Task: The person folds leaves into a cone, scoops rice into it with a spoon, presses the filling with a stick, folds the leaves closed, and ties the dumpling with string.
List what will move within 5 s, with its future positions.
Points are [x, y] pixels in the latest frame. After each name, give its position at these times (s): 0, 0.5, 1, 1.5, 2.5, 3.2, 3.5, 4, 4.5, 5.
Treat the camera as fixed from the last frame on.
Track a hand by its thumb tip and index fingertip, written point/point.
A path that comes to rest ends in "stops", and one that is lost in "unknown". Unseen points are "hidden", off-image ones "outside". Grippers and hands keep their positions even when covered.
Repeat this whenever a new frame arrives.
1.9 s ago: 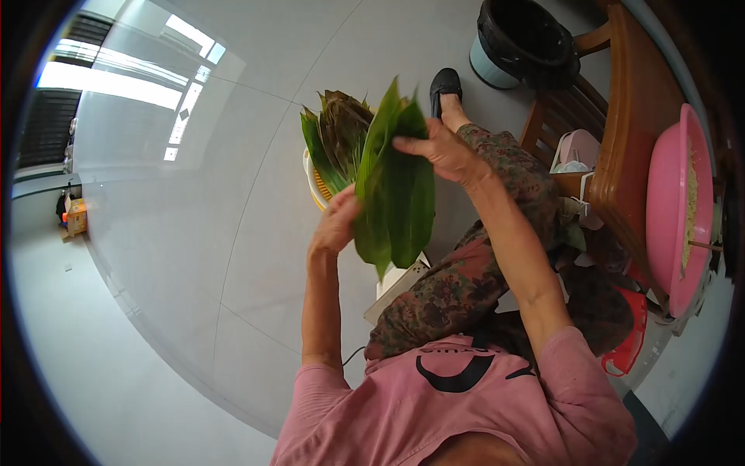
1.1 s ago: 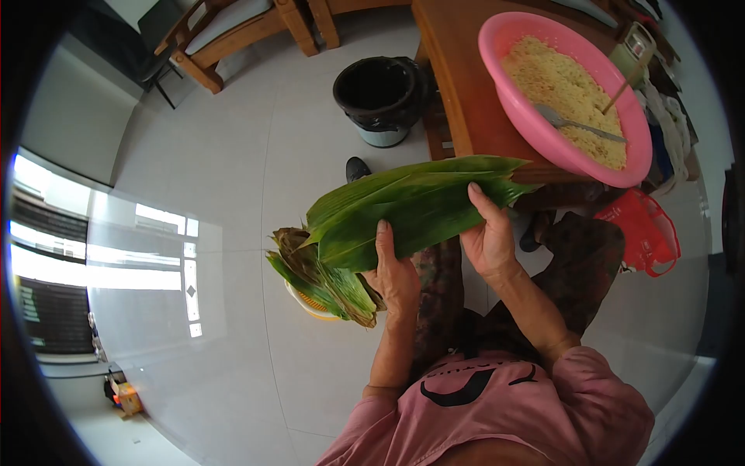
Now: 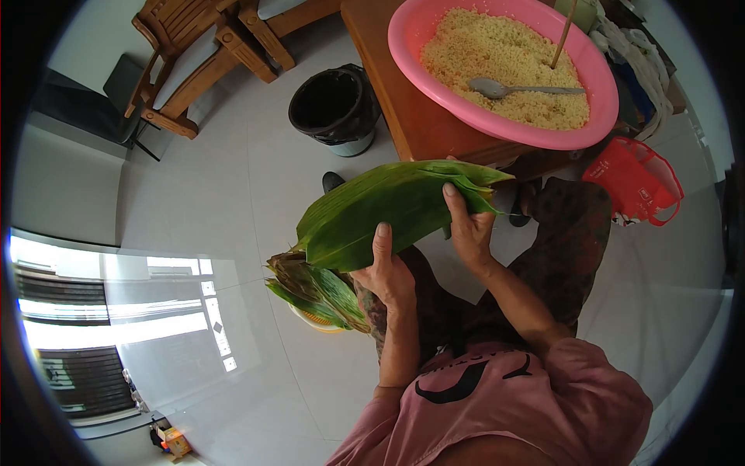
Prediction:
green bamboo leaf wrapper: [390, 210] [365, 214] [376, 213] [438, 234] [448, 248] [404, 114] [395, 77] [445, 35] outside outside
left hand: [380, 226]/[353, 213] [371, 217]/[356, 210] [372, 218]/[355, 209] [417, 234]/[419, 216] [435, 252]/[431, 228] [328, 159]/[348, 115] [436, 163]/[442, 121] [493, 141]/[486, 96] [509, 67]/[494, 49] [500, 42]/[483, 30]
right hand: [451, 186]/[448, 165] [425, 212]/[422, 187] [418, 217]/[401, 202] [435, 240]/[414, 220] [437, 230]/[425, 205] [417, 133]/[410, 133] [414, 91]/[406, 99] [463, 85]/[448, 67] [557, 72]/[559, 72] [565, 88]/[565, 88]

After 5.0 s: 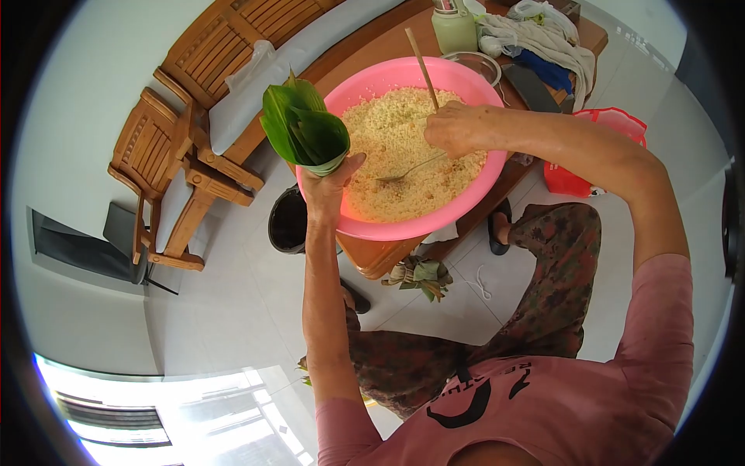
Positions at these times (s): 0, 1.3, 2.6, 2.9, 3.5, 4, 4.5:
green bamboo leaf wrapper: [306, 128] [319, 129] [296, 135] [302, 134] [308, 133] [301, 132] [288, 140]
metal spoon: [412, 169] [421, 163] [390, 96] [402, 160] [433, 134] [341, 107] [435, 134]
right hand: [451, 143]/[453, 142] [437, 149]/[439, 152] [441, 85]/[433, 82] [432, 142]/[425, 141] [454, 117]/[459, 123] [369, 77]/[372, 80] [476, 113]/[474, 112]

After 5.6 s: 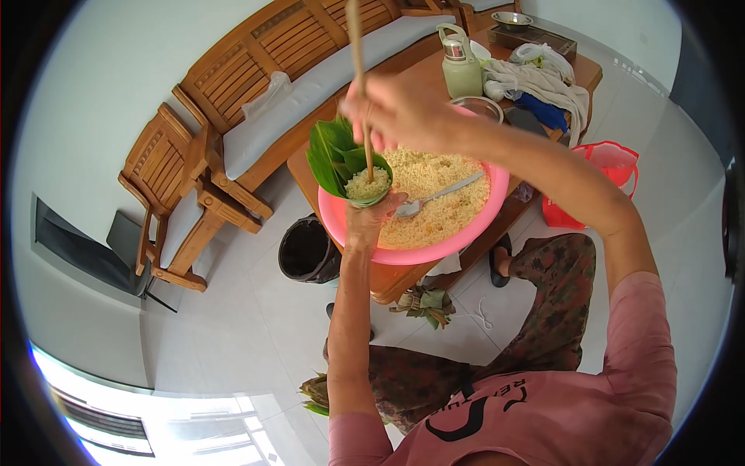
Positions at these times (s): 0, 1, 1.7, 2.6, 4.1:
green bamboo leaf wrapper: [348, 163] [343, 175] [334, 173] [343, 178] [335, 171]
wooden stick: [361, 91] [319, 113] [328, 117] [304, 100] [334, 87]
right hand: [345, 105]/[356, 120] [313, 138]/[329, 145] [323, 139]/[341, 148] [299, 134]/[316, 136] [324, 120]/[341, 126]

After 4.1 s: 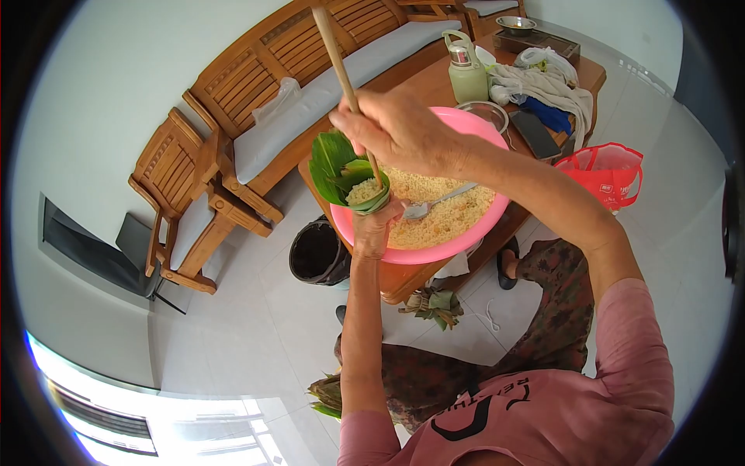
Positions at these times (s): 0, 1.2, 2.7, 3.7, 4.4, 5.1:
green bamboo leaf wrapper: [348, 175] [349, 181] [363, 169] [354, 171] [344, 175] [344, 176]
wooden stick: [348, 96] [329, 138] [445, 120] stops
right hand: [339, 126]/[354, 131] [334, 164]/[345, 165] [403, 186]/[398, 184] [384, 204]/[391, 197] [412, 165]/[412, 164] [456, 188]/[455, 189]

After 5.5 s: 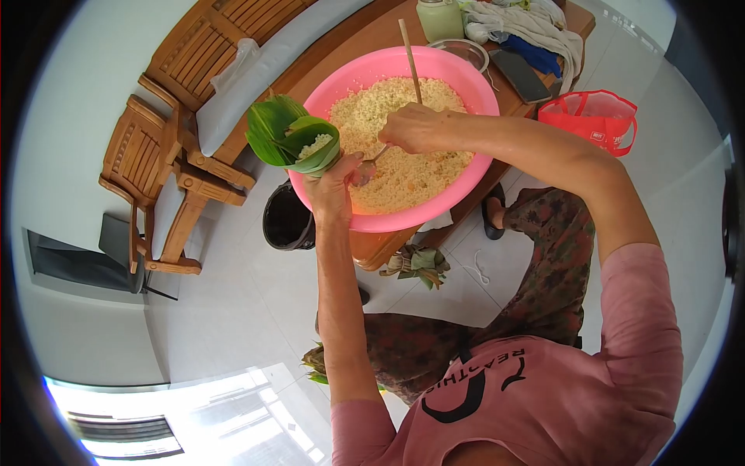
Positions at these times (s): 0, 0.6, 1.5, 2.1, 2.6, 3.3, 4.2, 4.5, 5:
metal spoon: [375, 160] [412, 138] [297, 120] [316, 140] [325, 147] [318, 141] [322, 139] [322, 137] [400, 151]
right hand: [401, 141]/[397, 141] [438, 125]/[436, 126] [367, 93]/[365, 87] [379, 108]/[361, 117] [384, 111]/[356, 120] [393, 124]/[355, 126] [384, 114]/[355, 119] [388, 124]/[359, 125] [427, 138]/[415, 135]

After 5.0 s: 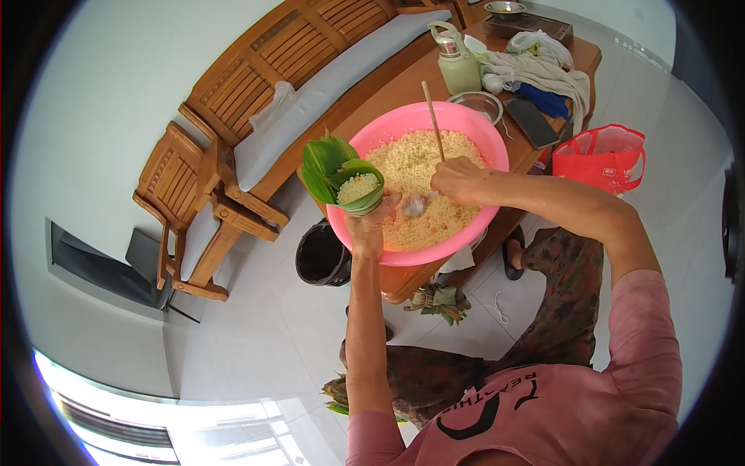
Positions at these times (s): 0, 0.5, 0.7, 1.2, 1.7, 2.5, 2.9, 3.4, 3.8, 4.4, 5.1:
green bamboo leaf wrapper: [341, 176] [352, 183] [354, 186] [365, 179] [369, 178] [351, 234] [338, 256] [268, 453] outside [347, 459] [339, 431]
metal spoon: [424, 198] [439, 213] [439, 213] [439, 213] [439, 213] [439, 213] [439, 213] hidden hidden hidden hidden
single green bamboo leaf: hidden hidden hidden hidden hidden hidden hidden [381, 401] [381, 401] [354, 396] [287, 399]
left hand: [399, 197]/[382, 185] [348, 216]/[393, 181] [340, 218]/[394, 184] [400, 201]/[404, 195] [410, 210]/[413, 207] [392, 256]/[399, 243] [379, 273]/[384, 266] [290, 449]/[292, 445] [344, 463]/[345, 460] [362, 452]/[364, 450] [353, 427]/[354, 423]
right hand: [448, 186]/[438, 184] [393, 179]/[383, 174] [394, 194]/[385, 184] [382, 205]/[401, 198] [379, 204]/[378, 195] [363, 264]/[354, 260] [353, 238]/[341, 238] [321, 283]/[319, 276] [380, 403]/[375, 393] [361, 399]/[360, 395] [303, 426]/[295, 424]

